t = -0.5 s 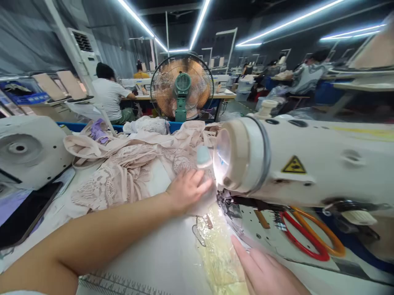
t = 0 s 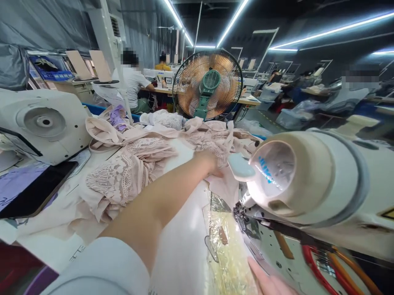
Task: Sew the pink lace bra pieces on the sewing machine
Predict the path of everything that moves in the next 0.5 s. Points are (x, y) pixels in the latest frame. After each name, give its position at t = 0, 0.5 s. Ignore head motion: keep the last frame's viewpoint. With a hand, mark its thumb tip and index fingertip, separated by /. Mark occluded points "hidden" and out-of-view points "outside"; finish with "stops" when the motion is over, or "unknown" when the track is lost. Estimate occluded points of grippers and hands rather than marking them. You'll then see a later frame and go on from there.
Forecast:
left hand: (218, 176)/(213, 160) (189, 182)/(191, 177)

